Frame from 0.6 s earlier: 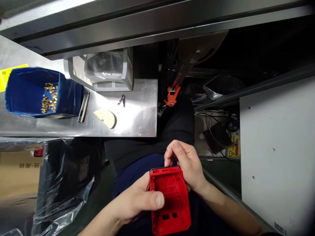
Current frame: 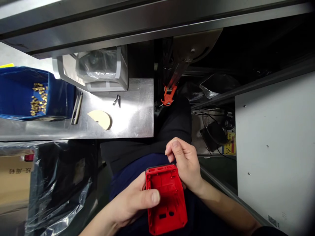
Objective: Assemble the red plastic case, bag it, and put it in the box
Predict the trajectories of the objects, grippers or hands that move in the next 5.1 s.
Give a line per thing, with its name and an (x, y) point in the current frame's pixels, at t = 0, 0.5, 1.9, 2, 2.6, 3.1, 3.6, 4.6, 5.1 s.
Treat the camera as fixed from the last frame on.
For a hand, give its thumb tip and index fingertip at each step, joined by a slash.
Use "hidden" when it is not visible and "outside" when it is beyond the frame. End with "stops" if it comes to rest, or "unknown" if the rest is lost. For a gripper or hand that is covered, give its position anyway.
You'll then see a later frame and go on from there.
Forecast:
red plastic case with black trim: (166, 199) (165, 200) (129, 201) (129, 201) (133, 195) (137, 191) (140, 193) (135, 193) (123, 188)
small metal nail clipper: (117, 100) (117, 100) (135, 114) (137, 114) (129, 173) (131, 175) (133, 176) (146, 134) (127, 114)
left hand: (161, 198)/(174, 186) (159, 196)/(175, 182) (109, 209)/(134, 165) (111, 206)/(135, 164) (125, 202)/(136, 157) (137, 199)/(140, 156) (142, 201)/(144, 156) (124, 203)/(140, 159) (125, 185)/(124, 162)
right hand: (172, 141)/(166, 157) (171, 142)/(163, 156) (132, 117)/(131, 113) (134, 118)/(135, 115) (131, 183)/(123, 177) (136, 182)/(127, 180) (140, 179)/(133, 180) (144, 142)/(144, 138) (119, 118)/(123, 112)

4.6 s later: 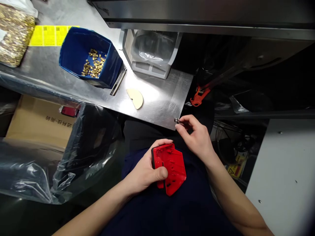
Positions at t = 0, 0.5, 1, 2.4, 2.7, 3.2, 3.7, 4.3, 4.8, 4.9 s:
red plastic case with black trim: (169, 168) (156, 160) (147, 158) (152, 150) (153, 150) (154, 150) (154, 151) (156, 138) (155, 145) (154, 146)
small metal nail clipper: (179, 122) (162, 99) stops
beige half-round sponge: (136, 98) (136, 98) (136, 99) (143, 101) stops
left hand: (166, 171)/(170, 142) (162, 158)/(157, 139) (152, 155)/(149, 139) (153, 149)/(157, 141) (144, 137)/(157, 142) (150, 142)/(157, 142) (149, 141)/(157, 141) (149, 137)/(152, 123) (145, 133)/(155, 129) (137, 132)/(148, 125)
right hand: (176, 128)/(177, 125) (155, 100)/(158, 96) (135, 104)/(138, 96) (156, 153)/(154, 158) (155, 155)/(154, 160) (155, 152)/(160, 160) (164, 138)/(159, 151) (156, 143)/(156, 145) (156, 147)/(156, 150) (158, 149)/(159, 154)

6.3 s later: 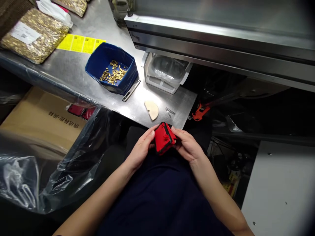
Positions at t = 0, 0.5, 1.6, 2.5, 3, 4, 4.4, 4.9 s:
red plastic case with black trim: (164, 138) (162, 137) (144, 166) (150, 167) stops
beige half-round sponge: (152, 109) (152, 109) (160, 158) (155, 165) (153, 167) (158, 166) (155, 162) (153, 165)
left hand: (155, 131)/(160, 126) (146, 127)/(154, 121) (139, 144)/(149, 146) (149, 146)/(157, 151) (149, 146)/(156, 150) (149, 146)/(155, 150) stops

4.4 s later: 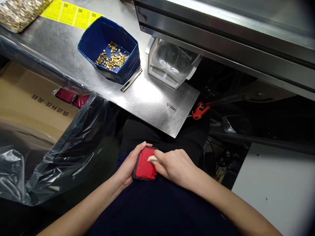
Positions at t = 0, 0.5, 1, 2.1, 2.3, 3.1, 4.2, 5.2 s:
red plastic case with black trim: (146, 164) (147, 164) (147, 163) (136, 156) (136, 157) (136, 160) (127, 155) (146, 146)
beige half-round sponge: (153, 159) (151, 162) (154, 163) (151, 99) stops
orange air blow gun: (200, 111) (200, 111) (200, 111) (199, 111) (197, 113) (165, 161) hidden (199, 116)
left hand: (147, 143)/(152, 147) (147, 143)/(152, 148) (147, 142)/(152, 147) (128, 138)/(139, 137) (128, 138)/(139, 136) (137, 142)/(142, 141) (121, 149)/(127, 128) (138, 131)/(155, 134)
right hand: (155, 164)/(160, 165) (155, 165)/(161, 164) (152, 162)/(159, 162) (201, 115)/(196, 110) (201, 112)/(197, 107) (170, 162)/(174, 159) unknown

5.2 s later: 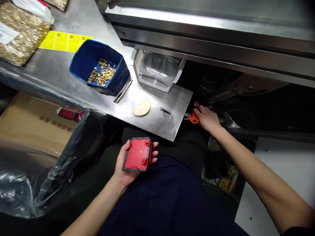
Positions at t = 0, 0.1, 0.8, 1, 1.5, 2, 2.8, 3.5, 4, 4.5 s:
red plastic case with black trim: (138, 155) (141, 155) (153, 149) (164, 140) (170, 125) (170, 123) (170, 123) (170, 123) (182, 128) (178, 160)
orange air blow gun: (195, 115) (195, 111) (197, 109) stops
small clear plastic bag: hidden hidden hidden hidden hidden hidden (173, 125) (154, 157) (158, 153) (177, 143)
left hand: (132, 140)/(150, 141) (135, 140)/(152, 141) (145, 136)/(155, 133) (157, 128)/(165, 133) (169, 68)/(166, 70) unknown
right hand: (198, 116)/(194, 111) (197, 110)/(194, 107) (197, 121)/(193, 124) (171, 142)/(163, 141) (170, 128)/(172, 126) (194, 140)/(188, 141) (183, 125)/(189, 133) (165, 148)/(163, 149) (181, 137)/(179, 137) (180, 169)/(181, 172)

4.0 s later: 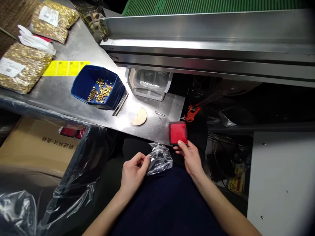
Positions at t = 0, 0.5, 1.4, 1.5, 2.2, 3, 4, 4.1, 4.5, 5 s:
red plastic case with black trim: (178, 133) (178, 163) (176, 148) (178, 144) (173, 145) (174, 150) (161, 163) (162, 164) (158, 165) (159, 166)
small clear plastic bag: (159, 159) (176, 148) (174, 143) (176, 140) (172, 145) (173, 147) (164, 158) (165, 159) (161, 160) (160, 162)
left hand: (150, 156)/(146, 166) (166, 155)/(165, 160) (179, 161)/(185, 158) (179, 158)/(181, 152) (175, 153)/(177, 156) (176, 158)/(170, 134) (170, 154)/(173, 149) (172, 155)/(172, 154) (171, 151)/(167, 154) (173, 157)/(172, 156)
right hand: (179, 141)/(178, 141) (182, 173)/(183, 176) (180, 158)/(179, 161) (179, 151)/(179, 156) (177, 149)/(173, 155) (176, 139)/(175, 142) (173, 156)/(170, 140) (173, 153)/(174, 147) (172, 153)/(174, 150) (171, 155)/(170, 155)

